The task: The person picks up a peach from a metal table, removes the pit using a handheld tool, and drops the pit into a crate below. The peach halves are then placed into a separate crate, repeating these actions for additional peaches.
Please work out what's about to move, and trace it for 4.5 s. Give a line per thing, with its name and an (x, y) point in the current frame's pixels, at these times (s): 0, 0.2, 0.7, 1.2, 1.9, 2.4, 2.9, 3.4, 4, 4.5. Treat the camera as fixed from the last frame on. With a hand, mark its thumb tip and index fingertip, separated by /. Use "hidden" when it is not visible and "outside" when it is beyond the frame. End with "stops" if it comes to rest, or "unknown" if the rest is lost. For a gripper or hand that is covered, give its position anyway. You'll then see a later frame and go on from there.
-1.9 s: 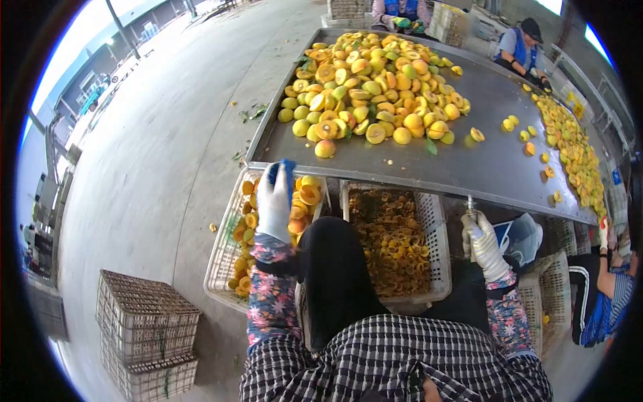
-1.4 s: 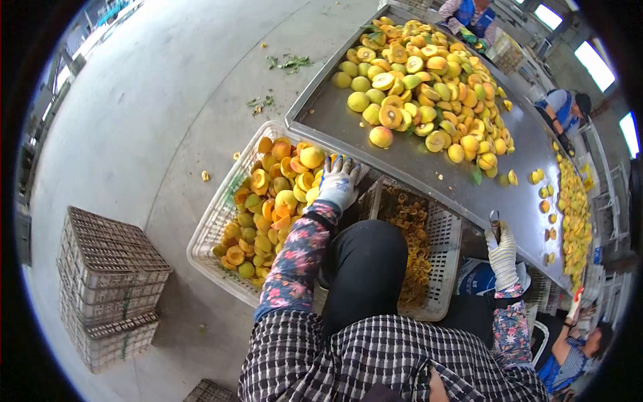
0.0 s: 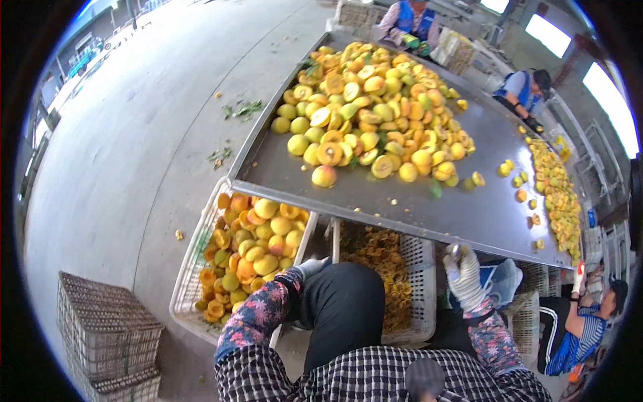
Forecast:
metal pitting tool: (455, 251) (452, 279) (453, 279) (444, 279) (432, 286) (421, 279) (415, 277) (414, 280) stops
left hand: (325, 269)/(326, 264) (326, 275)/(322, 269) (329, 275)/(324, 270) (331, 275)/(325, 272) (329, 265)/(327, 264) (298, 209)/(293, 191) (273, 214)/(264, 201) (232, 273)/(224, 266) (276, 274)/(268, 255) (261, 304)/(253, 300)
right hand: (449, 259)/(453, 252) (447, 286)/(451, 282) (444, 287)/(448, 280) (436, 289)/(440, 282) (423, 291)/(427, 290) (414, 287)/(419, 285) (410, 286)/(416, 283) (408, 289)/(412, 283) (405, 287)/(409, 282) (406, 292)/(410, 286)

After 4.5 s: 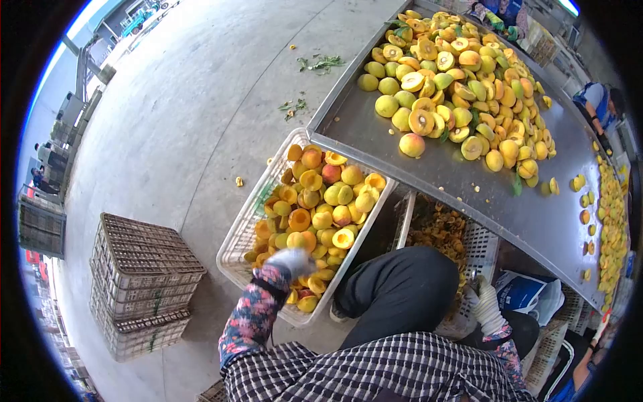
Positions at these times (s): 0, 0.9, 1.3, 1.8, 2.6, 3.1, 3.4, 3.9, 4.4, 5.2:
metal pitting tool: (472, 277) (569, 247) (599, 199) (614, 161) (534, 90) (529, 117) (557, 114) (527, 98) (523, 115) (581, 274)
heap of peach halves: (457, 94) (457, 94) (457, 94) (457, 94) (466, 108) (471, 153) (475, 149) (473, 148) (482, 162) (481, 141)
left hand: (317, 268)/(309, 262) (272, 207)/(262, 193) (152, 44)/(172, 32) (446, 53)/(437, 50) (476, 44)/(467, 45) (511, 94)/(508, 93) (418, 44)/(414, 36) (455, 75)/(451, 63) (478, 107)/(476, 91) (550, 223)/(548, 201)
right hand: (466, 288)/(471, 281) (562, 264)/(559, 258) unknown

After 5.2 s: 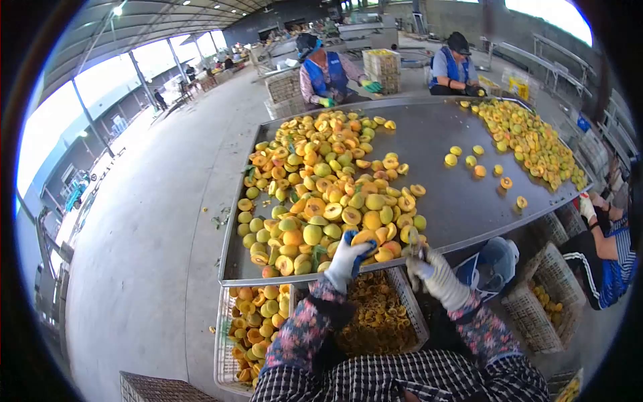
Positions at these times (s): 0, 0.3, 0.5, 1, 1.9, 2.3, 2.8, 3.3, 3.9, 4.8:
metal pitting tool: (415, 252) (377, 282) (371, 281) (367, 291) (369, 299) (369, 299) (388, 313) (379, 312) (375, 286) (397, 279)
orange-yellow peach half: (364, 241) (360, 281) (362, 279) (358, 280) (366, 288) (369, 288) hidden hidden hidden hidden
green leaf: (318, 254) (318, 254) (318, 254) (318, 254) (318, 254) (318, 254) (318, 254) (324, 242) (326, 273) (366, 301)
left hand: (369, 243)/(365, 229) (339, 270)/(358, 263) (339, 266)/(359, 263) (347, 270)/(357, 266) (351, 266)/(370, 273) (348, 266)/(372, 272) (284, 279)/(278, 275) (323, 249)/(317, 240) (311, 265)/(310, 259) (377, 306)/(376, 300)
right hand: (410, 258)/(404, 255) (382, 296)/(380, 290) (376, 295)/(381, 283) (368, 299)/(374, 292) (371, 305)/(373, 302) (375, 302)/(371, 316) (393, 318)/(396, 309) (384, 319)/(389, 312) (379, 295)/(374, 300) (380, 295)/(391, 282)

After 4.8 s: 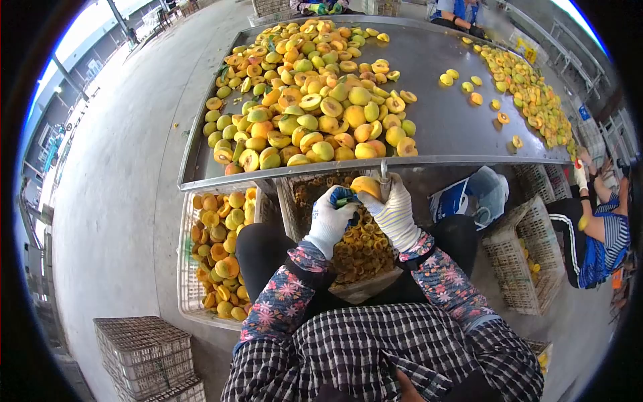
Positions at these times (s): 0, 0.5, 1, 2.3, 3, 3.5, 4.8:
metal pitting tool: (384, 174) (374, 181) (345, 200) (352, 214) (349, 225) stops
orange-yellow peach half: (366, 188) (353, 198) (336, 195) (343, 202) (343, 209) (345, 204) (340, 204)
left hand: (356, 208)/(355, 201) (327, 180)/(350, 171) (308, 179)/(338, 175) (318, 181)/(342, 187) (326, 181)/(348, 201) (322, 177)/(350, 192) (318, 178)/(341, 182)
right hand: (362, 192)/(376, 178) (366, 187)/(362, 176) (350, 211)/(357, 199) (351, 222)/(354, 214) (347, 235)/(347, 220) (348, 222)/(344, 229) (359, 217)/(354, 238)

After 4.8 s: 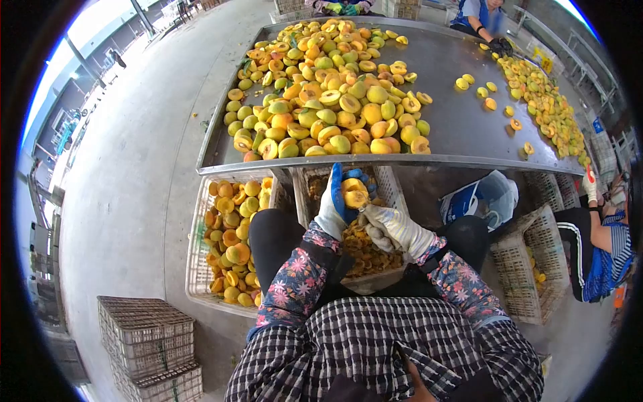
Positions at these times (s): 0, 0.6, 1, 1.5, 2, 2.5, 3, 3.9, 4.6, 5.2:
metal pitting tool: (362, 209) (379, 213) (374, 212) (365, 188) (363, 187) (358, 202) (358, 201) (356, 202) (353, 201) (357, 206)
greenish-yellow peach half: hidden hidden hidden (323, 162) (351, 184) (348, 191) (346, 188) (348, 191) (344, 190) (352, 194)
left hand: (334, 167)/(356, 173) (267, 155)/(260, 151) (331, 150)/(320, 140) (306, 150)/(325, 143) (340, 171)/(355, 163) (346, 176)/(350, 169) (328, 170)/(341, 168) (346, 181)/(349, 171) (342, 181)/(348, 176) (362, 193)/(361, 185)
right hand: (371, 204)/(366, 225) (386, 225)/(379, 207) (381, 224)/(379, 205) (367, 204)/(370, 192) (366, 203)/(373, 190) (361, 212)/(369, 205) (359, 212)/(367, 202) (357, 212)/(365, 203) (353, 217)/(361, 206) (357, 222)/(364, 211)

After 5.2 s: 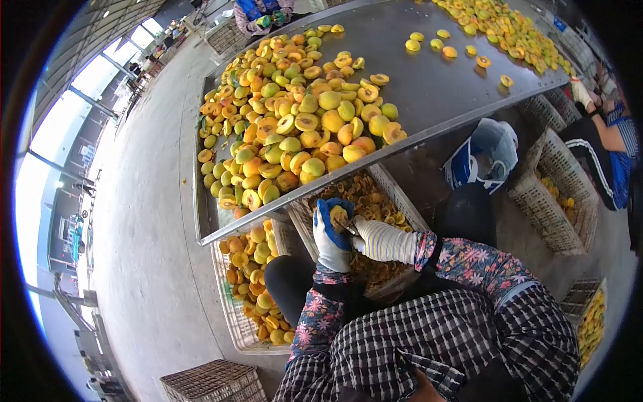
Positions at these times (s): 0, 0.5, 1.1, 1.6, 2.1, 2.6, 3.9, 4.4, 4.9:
metal pitting tool: (349, 226) (354, 225) (355, 232) (354, 234) (353, 236) (350, 233) (358, 217) (356, 197) (347, 214)
greenish-yellow peach half: (339, 217) (345, 217) (348, 221) (346, 220) (351, 226) (344, 220) hidden hidden hidden
left hand: (347, 212)/(343, 204) (333, 202)/(346, 202) (338, 203)/(348, 202) (334, 200)/(348, 205) (340, 201)/(356, 212) (327, 195)/(346, 201) (262, 186)/(260, 184) (317, 218)/(323, 187) (311, 210)/(318, 188)
right hand: (354, 242)/(358, 227) (358, 237)/(363, 223) (356, 246)/(359, 236) (354, 247)/(357, 245) (351, 249)/(355, 246) (348, 246)/(353, 247) (367, 226)/(362, 208) (351, 211)/(348, 202) (348, 229)/(350, 215)

